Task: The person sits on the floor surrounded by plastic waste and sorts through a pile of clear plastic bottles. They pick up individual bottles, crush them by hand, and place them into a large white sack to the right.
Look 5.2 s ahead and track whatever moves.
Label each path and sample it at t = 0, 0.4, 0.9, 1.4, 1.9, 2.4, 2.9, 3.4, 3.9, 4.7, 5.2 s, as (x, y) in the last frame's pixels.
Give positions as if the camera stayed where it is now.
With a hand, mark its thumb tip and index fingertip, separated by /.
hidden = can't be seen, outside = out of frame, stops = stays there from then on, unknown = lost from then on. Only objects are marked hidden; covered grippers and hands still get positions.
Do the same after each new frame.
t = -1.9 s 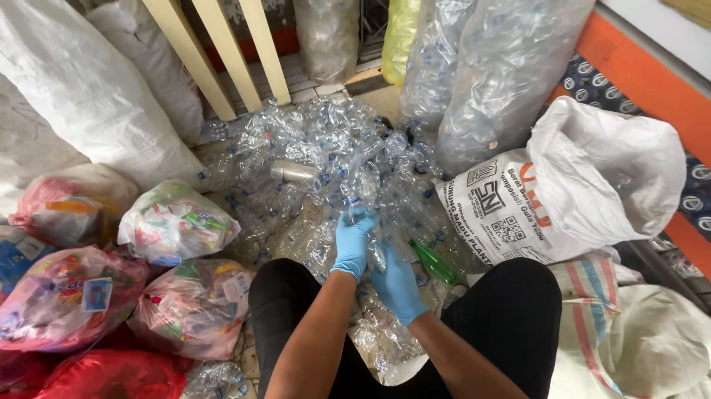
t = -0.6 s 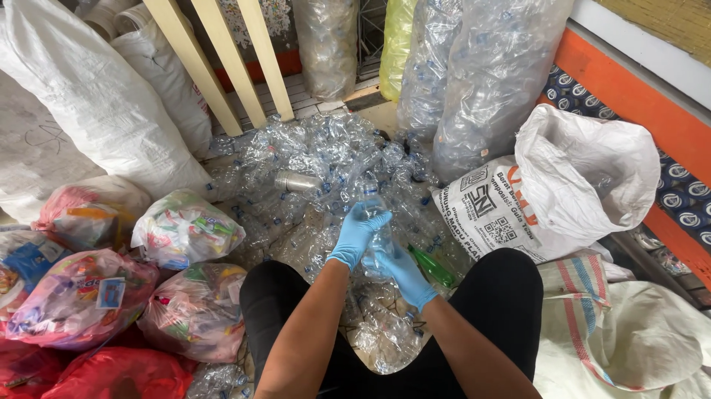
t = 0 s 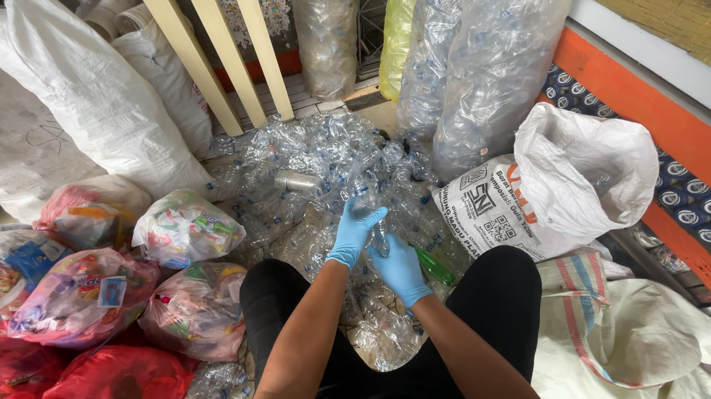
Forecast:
clear plastic bottle with blue neck ring: (372, 222) (368, 232) (368, 229) (371, 238) (363, 234) (363, 243) (363, 239) (381, 264) (360, 246) (371, 258) (369, 242)
left hand: (389, 210)/(360, 197) (372, 219)/(363, 207) (376, 215)/(355, 205) (381, 220)/(372, 218) (373, 218)/(355, 205) (371, 214)/(359, 220) (361, 216)/(352, 221) (381, 239)/(388, 230) (363, 226)/(355, 228) (373, 225)/(373, 223) (374, 218)/(361, 216)
right hand: (363, 251)/(377, 244) (361, 260)/(364, 251) (368, 258)/(380, 251) (365, 268)/(364, 263) (367, 263)/(377, 255) (358, 263)/(364, 258) (362, 259)/(375, 257) (399, 283)/(370, 294) (362, 262)/(368, 261) (391, 287)/(369, 281) (370, 252)/(377, 242)

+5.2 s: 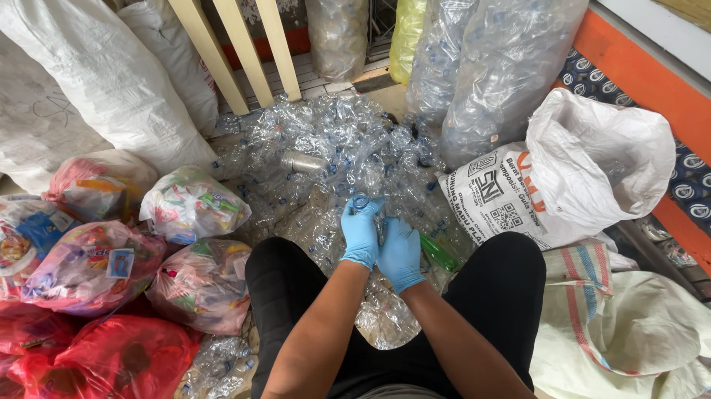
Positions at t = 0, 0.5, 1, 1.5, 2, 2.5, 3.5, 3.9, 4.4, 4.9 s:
clear plastic bottle with blue neck ring: (377, 225) (374, 234) (376, 218) (389, 214) (627, 98) hidden hidden hidden hidden hidden
clear plastic bottle with blue neck ring: hidden hidden hidden hidden hidden hidden (390, 209) (377, 186) (363, 224) (365, 240)
left hand: (383, 201)/(370, 199) (371, 214)/(368, 212) (384, 199)/(376, 198) (397, 201)/(389, 193) (399, 233)/(388, 202) (369, 199)/(364, 175) (355, 220)/(348, 209) (364, 196)/(344, 187) (372, 222)/(367, 208) (372, 232)/(357, 216)
right hand: (377, 236)/(385, 226) (383, 257)/(372, 239) (381, 238)/(387, 235) (389, 234)/(397, 230) (599, 128)/(629, 127) (584, 109)/(617, 89) (390, 219)/(393, 218) (379, 200)/(384, 186) (362, 262)/(363, 244) (367, 266)/(372, 251)

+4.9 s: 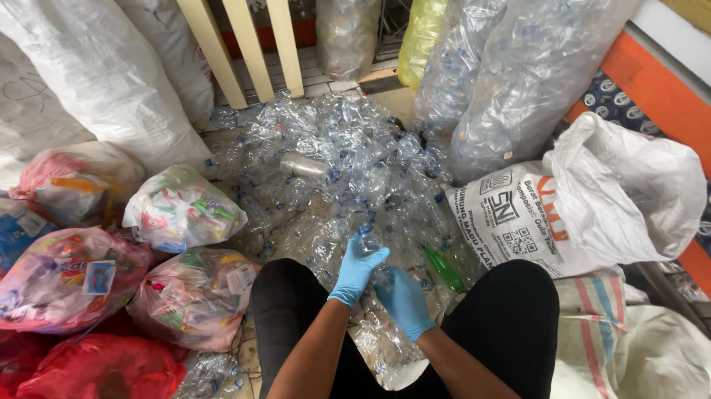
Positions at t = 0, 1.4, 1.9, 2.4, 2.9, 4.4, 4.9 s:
clear plastic bottle with blue neck ring: (377, 262) (370, 270) (363, 261) (368, 266) (366, 260) (390, 291) (385, 272)
left hand: (385, 255)/(368, 235) (380, 253)/(365, 252) (377, 253)/(366, 241) (382, 254)/(367, 250) (376, 250)/(370, 240) (397, 265)/(403, 270) (388, 256)/(383, 253)
right hand: (378, 290)/(384, 274) (380, 286)/(384, 288) (357, 290)/(373, 267) (365, 283)/(373, 287) (365, 287)/(365, 263) (392, 314)/(381, 321) (383, 281)/(384, 281)

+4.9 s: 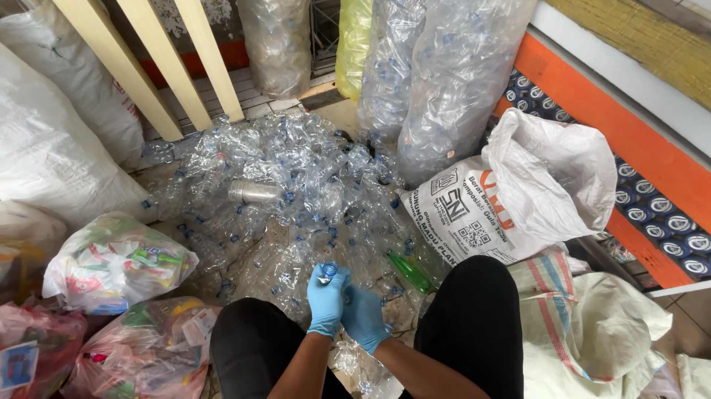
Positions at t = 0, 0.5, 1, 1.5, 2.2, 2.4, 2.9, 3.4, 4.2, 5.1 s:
clear plastic bottle with blue neck ring: (342, 292) (329, 292) (351, 307) (344, 289) (534, 153) (582, 134) hidden hidden hidden hidden
left hand: (343, 275)/(338, 272) (325, 276)/(319, 273) (346, 283)/(346, 275) (343, 279)/(343, 273) (334, 274)/(339, 269) (333, 275)/(338, 271) (336, 278)/(340, 278) (331, 281)/(338, 282) (333, 286)/(336, 284) (354, 303)/(353, 293)
right hand: (342, 301)/(343, 301) (330, 314)/(332, 303) (359, 325)/(345, 327) (345, 308)/(342, 301) (520, 177)/(537, 161) (570, 159)/(617, 129) (574, 210)/(583, 205) (625, 185)/(634, 185) (540, 165)/(545, 154) (399, 174)/(409, 158)

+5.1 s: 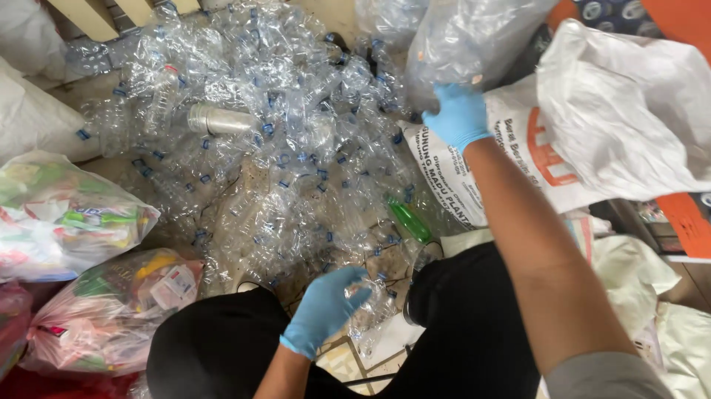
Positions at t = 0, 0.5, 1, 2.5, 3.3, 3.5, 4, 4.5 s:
clear plastic bottle with blue neck ring: hidden (373, 158) (364, 141) (356, 204) (353, 225) (355, 231) (351, 225) (336, 243)
right hand: (424, 107)/(439, 84) (378, 169)/(383, 161) (363, 151)/(358, 137) (334, 198)/(346, 167) (329, 213)/(334, 190) (332, 213)/(338, 198) (327, 209)/(330, 197) (325, 229)/(319, 196)

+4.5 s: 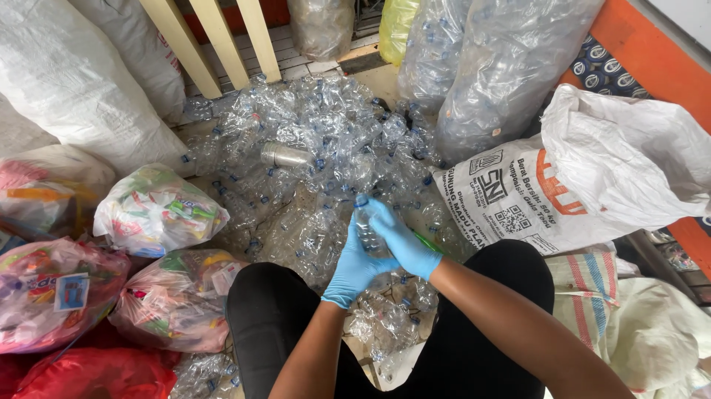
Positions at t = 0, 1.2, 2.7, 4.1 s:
clear plastic bottle with blue neck ring: (373, 231) (348, 249) (389, 273) (379, 261)
left hand: (400, 257)/(360, 206) (363, 231)/(346, 229) (386, 235)/(393, 241) (381, 242)/(369, 230)
right hand: (366, 214)/(363, 196) (341, 281)/(346, 256) (386, 288)/(372, 287) (385, 281)/(384, 284)

